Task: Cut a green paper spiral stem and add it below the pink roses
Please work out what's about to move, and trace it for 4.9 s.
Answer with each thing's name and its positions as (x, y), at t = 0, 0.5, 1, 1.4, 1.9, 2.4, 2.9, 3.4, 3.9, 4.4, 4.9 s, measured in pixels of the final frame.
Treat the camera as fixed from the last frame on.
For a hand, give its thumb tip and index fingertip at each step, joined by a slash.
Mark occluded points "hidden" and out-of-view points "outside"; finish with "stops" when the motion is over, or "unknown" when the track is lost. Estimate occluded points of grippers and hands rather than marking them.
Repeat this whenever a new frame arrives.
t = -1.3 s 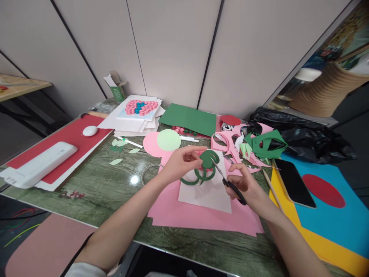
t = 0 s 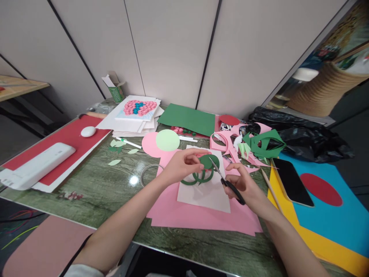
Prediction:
left hand: (204, 168)/(210, 153) (201, 163)/(204, 149) (199, 160)/(202, 147) (204, 163)/(204, 151) (205, 166)/(209, 156) (201, 163)/(205, 151) (200, 160)/(202, 149) (205, 164)/(206, 153) (203, 167)/(208, 153) (200, 163)/(205, 150) (200, 162)/(203, 149)

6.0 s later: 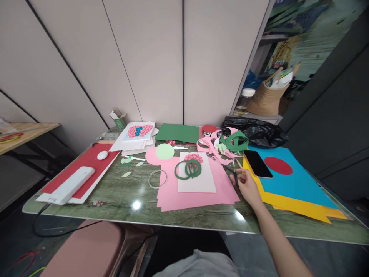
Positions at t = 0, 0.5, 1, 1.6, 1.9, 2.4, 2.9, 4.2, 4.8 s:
dark green paper spiral: (190, 169) (190, 169) (190, 169) (191, 168) (191, 167) (192, 171) (193, 169) (193, 179) (187, 182)
black-handled scissors: (235, 176) (233, 172) (226, 173) (221, 172) (219, 169) (215, 164) stops
right hand: (233, 176)/(235, 172) (232, 176)/(235, 173) (227, 180)/(228, 174) (223, 173)/(224, 168) (204, 161)/(204, 161) (193, 165)/(191, 163) (200, 166)/(198, 166) (203, 169)/(200, 167) (197, 172)/(198, 172)

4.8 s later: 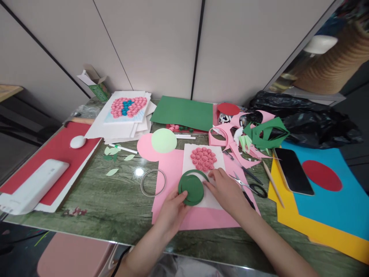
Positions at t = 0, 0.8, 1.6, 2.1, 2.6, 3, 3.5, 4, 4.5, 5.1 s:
dark green paper spiral: (192, 189) (204, 186) (199, 187) (198, 187) (204, 189) (203, 187) (204, 187) (202, 188) stops
left hand: (190, 190)/(191, 182) (205, 191)/(203, 180) (194, 193)/(197, 180) (194, 196)/(197, 183) (200, 207)/(206, 193) (193, 225)/(196, 201) (195, 220)/(199, 198) (185, 214)/(191, 194) (189, 213)/(191, 190) (188, 214)/(194, 191)
right hand: (208, 181)/(209, 179) (208, 167)/(206, 171) (214, 181)/(207, 175) (212, 182)/(209, 178) (217, 190)/(210, 185) (216, 210)/(206, 205) (227, 202)/(218, 191) (227, 209)/(216, 198) (230, 211)/(220, 205) (230, 214)/(219, 209)

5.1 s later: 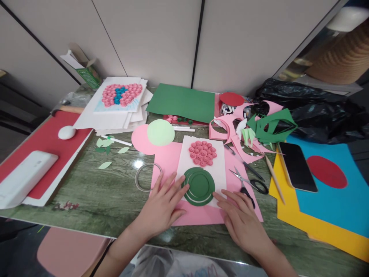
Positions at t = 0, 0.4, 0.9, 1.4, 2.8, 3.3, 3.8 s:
thin tape roll: (149, 177) (149, 177) (153, 176) (180, 186) stops
left hand: (184, 210)/(191, 187) (176, 200)/(180, 183) (158, 191)/(158, 189) (187, 208)/(188, 201) (191, 198)/(195, 191) (189, 199)/(195, 195) (188, 202)/(194, 197)

